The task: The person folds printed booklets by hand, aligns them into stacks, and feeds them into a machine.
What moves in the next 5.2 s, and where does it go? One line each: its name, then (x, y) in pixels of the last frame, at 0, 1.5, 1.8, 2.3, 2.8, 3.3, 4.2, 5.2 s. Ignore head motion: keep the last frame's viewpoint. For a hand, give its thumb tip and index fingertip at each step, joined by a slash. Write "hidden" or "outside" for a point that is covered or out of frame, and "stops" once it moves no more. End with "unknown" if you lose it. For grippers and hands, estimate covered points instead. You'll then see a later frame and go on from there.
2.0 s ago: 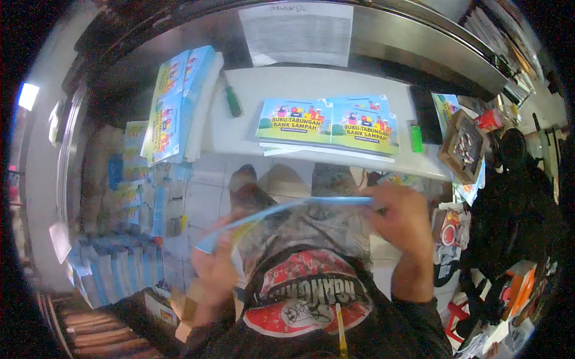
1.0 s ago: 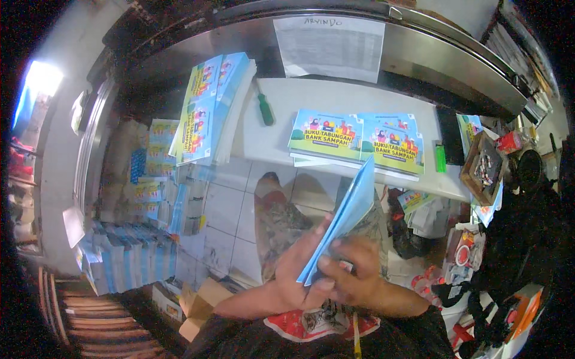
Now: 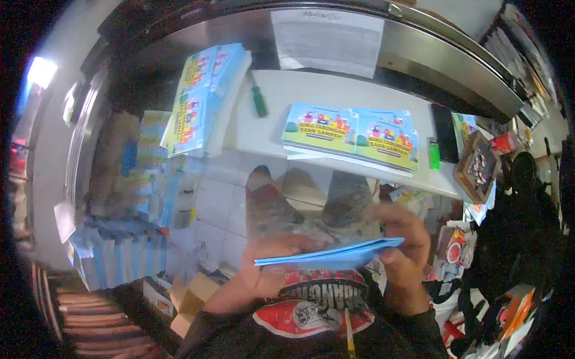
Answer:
blue printed booklet: (329, 254) (332, 259) (333, 260) (329, 259) (328, 257) (327, 257) (339, 234) (320, 184)
left hand: (291, 267)/(308, 251) (287, 271)/(298, 255) (285, 266)/(295, 258) (271, 262)/(281, 253) (267, 259)/(280, 249) (266, 256)/(277, 250) (290, 221)/(285, 205) (304, 239)/(294, 202)
right hand: (377, 256)/(380, 216) (385, 264)/(384, 250) (383, 271)/(381, 254) (364, 273)/(371, 255) (361, 273)/(368, 252) (351, 277)/(361, 248) (389, 199)/(355, 184) (329, 249)/(331, 211)

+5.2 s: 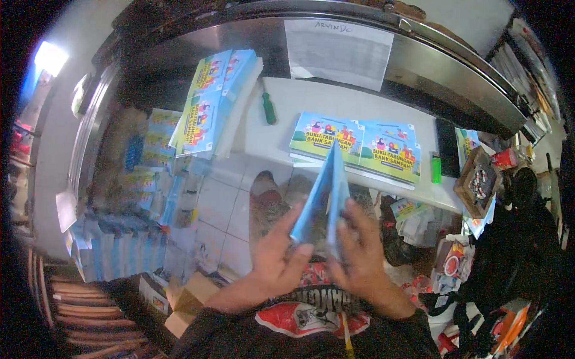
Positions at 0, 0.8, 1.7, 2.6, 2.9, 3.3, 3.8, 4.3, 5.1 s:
blue printed booklet: (325, 193) (328, 211) (336, 251) (336, 252) (335, 252) (328, 255) (330, 262) (324, 264) (331, 263)
left hand: (307, 244)/(300, 209) (290, 244)/(295, 214) (275, 254)/(292, 245) (289, 259)/(307, 249) (281, 255)/(299, 243) (268, 251)/(278, 242) (275, 260)/(283, 254) (266, 260)/(273, 251) (279, 262)/(283, 255)
right hand: (330, 256)/(334, 219) (320, 263)/(331, 227) (368, 259)/(366, 245) (377, 264)/(373, 248) (373, 262)/(369, 245) (357, 273)/(357, 257) (348, 282)/(354, 264) (344, 280)/(349, 261) (349, 281)/(356, 269)

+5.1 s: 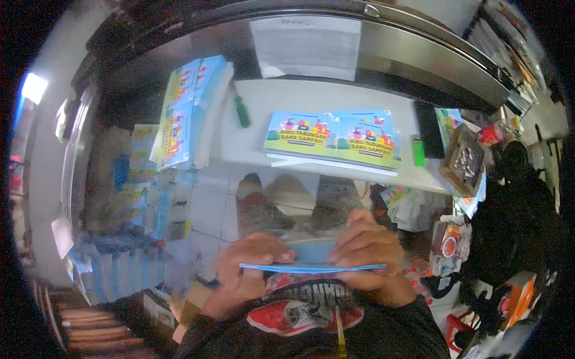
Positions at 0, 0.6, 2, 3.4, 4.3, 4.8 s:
blue printed booklet: (312, 260) (309, 256) (308, 256) (306, 252) (288, 241) (292, 246)
left hand: (259, 263)/(263, 256) (294, 275)/(292, 260) (291, 277)/(285, 264) (289, 269)/(285, 255) (254, 250)/(250, 238) (262, 256)/(257, 246)
right hand: (333, 277)/(337, 264) (333, 272)/(342, 261) (330, 276)/(332, 263) (330, 269)/(336, 255) (332, 259)/(333, 236) (339, 259)/(339, 240)

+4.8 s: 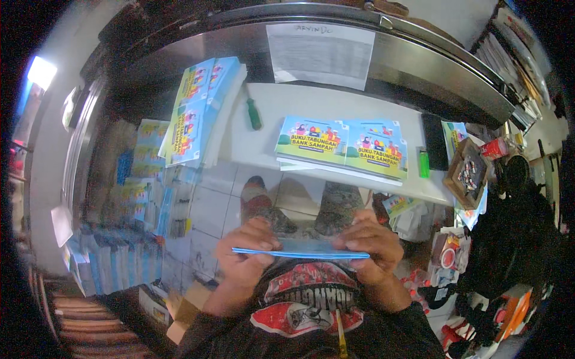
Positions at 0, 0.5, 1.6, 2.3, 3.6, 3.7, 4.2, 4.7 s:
blue printed booklet: (302, 250) (332, 232) (263, 242) (72, 45) (95, 87) stops
left hand: (270, 258)/(265, 249) (272, 227)/(276, 212) (199, 236)/(201, 230) (241, 215)/(242, 211) (300, 286)/(305, 277) (318, 278)/(321, 270) (351, 247)/(350, 245) (361, 231)/(358, 231)
right hand: (346, 264)/(346, 245) (365, 194)/(339, 189) (327, 240)/(331, 231) (105, 12)/outside (266, 234)/(275, 234) (284, 239)/(289, 238) (318, 243)/(313, 239) (319, 237)/(311, 235)

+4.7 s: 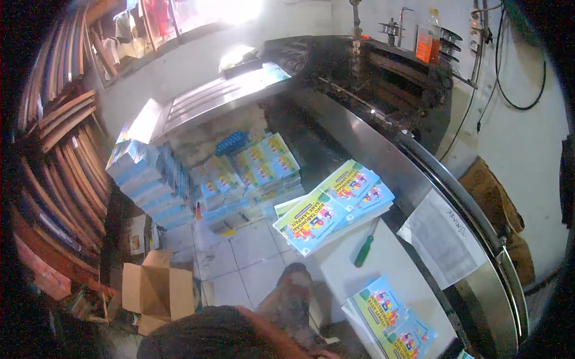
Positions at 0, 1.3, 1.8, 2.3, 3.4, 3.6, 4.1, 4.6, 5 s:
blue printed booklet: (395, 325) (395, 325) (395, 325) (395, 325) (395, 325) (392, 322) (375, 335) stops
left hand: outside outside outside outside (296, 315)/(296, 310) (309, 318)/(308, 313) (307, 325)/(309, 320) (310, 325)/(311, 320) (318, 344)/(322, 339)
right hand: (311, 354)/(307, 346) outside/(288, 357) outside/(292, 352) outside/(294, 358) outside (379, 341)/(399, 329) (358, 353)/(380, 342) (354, 356)/(378, 340) (347, 356)/(373, 341)

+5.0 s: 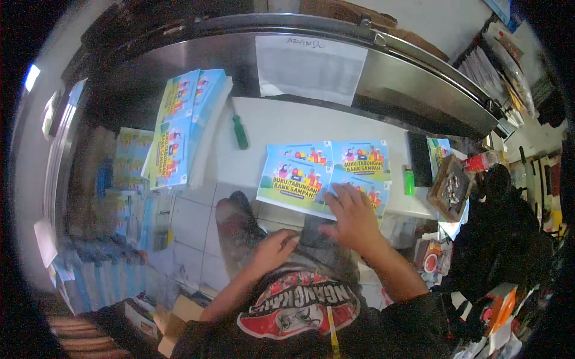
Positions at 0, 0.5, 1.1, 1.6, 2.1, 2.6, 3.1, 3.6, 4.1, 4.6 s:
blue printed booklet: (323, 188) (310, 194) (310, 172) (317, 182) (318, 191) (276, 83) (294, 31) stops
left hand: (297, 240)/(296, 233) (304, 232)/(302, 220) (281, 212)/(278, 203) (283, 216)/(285, 207) (291, 256)/(290, 232) (235, 75)/(222, 77) (285, 46)/(299, 32) (294, 104)/(302, 87) (228, 229)/(213, 217) (230, 226)/(219, 213)
right hand: (327, 226)/(331, 194) (334, 198)/(333, 180) (377, 176)/(367, 166) (383, 181)/(374, 166) (399, 210)/(387, 193) (370, 176)/(372, 162) (373, 185)/(372, 183) (379, 188)/(377, 188) (368, 188)/(374, 196) (366, 189)/(374, 194)

